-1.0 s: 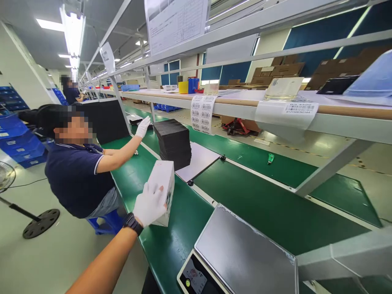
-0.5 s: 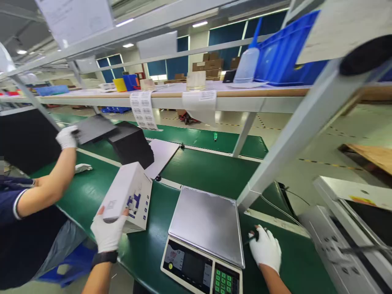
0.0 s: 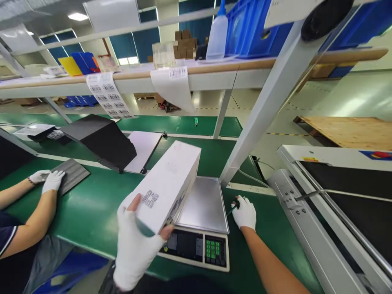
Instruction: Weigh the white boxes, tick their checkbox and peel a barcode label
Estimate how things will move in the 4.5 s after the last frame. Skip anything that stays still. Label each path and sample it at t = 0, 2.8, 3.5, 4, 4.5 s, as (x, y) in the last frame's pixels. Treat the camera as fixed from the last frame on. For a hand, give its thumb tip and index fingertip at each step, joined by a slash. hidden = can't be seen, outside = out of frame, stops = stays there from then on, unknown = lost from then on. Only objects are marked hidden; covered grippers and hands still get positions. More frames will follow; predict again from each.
white box with QR code: (168, 186) hidden hidden (182, 171) (182, 171)
green pen: (233, 208) (212, 128) (215, 129) (213, 115) (192, 88)
right hand: (235, 200)/(234, 196) (194, 136)/(193, 145) (196, 135)/(196, 144) (205, 90)/(201, 89) (183, 68)/(186, 70)

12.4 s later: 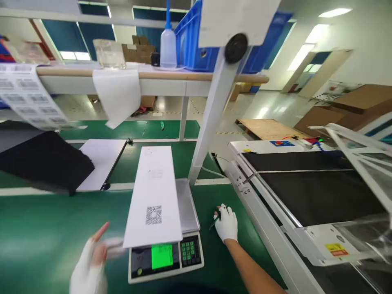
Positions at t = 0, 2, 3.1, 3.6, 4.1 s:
white box with QR code: (154, 194) hidden hidden (152, 172) (152, 172)
green pen: (215, 220) (178, 133) (189, 135) (151, 107) (129, 94)
barcode label backing strip: (118, 96) (118, 96) (118, 96) (122, 95) (125, 101)
right hand: (219, 211)/(217, 208) (161, 138)/(162, 148) (167, 134)/(167, 143) (138, 80)/(137, 72) (122, 71)/(123, 76)

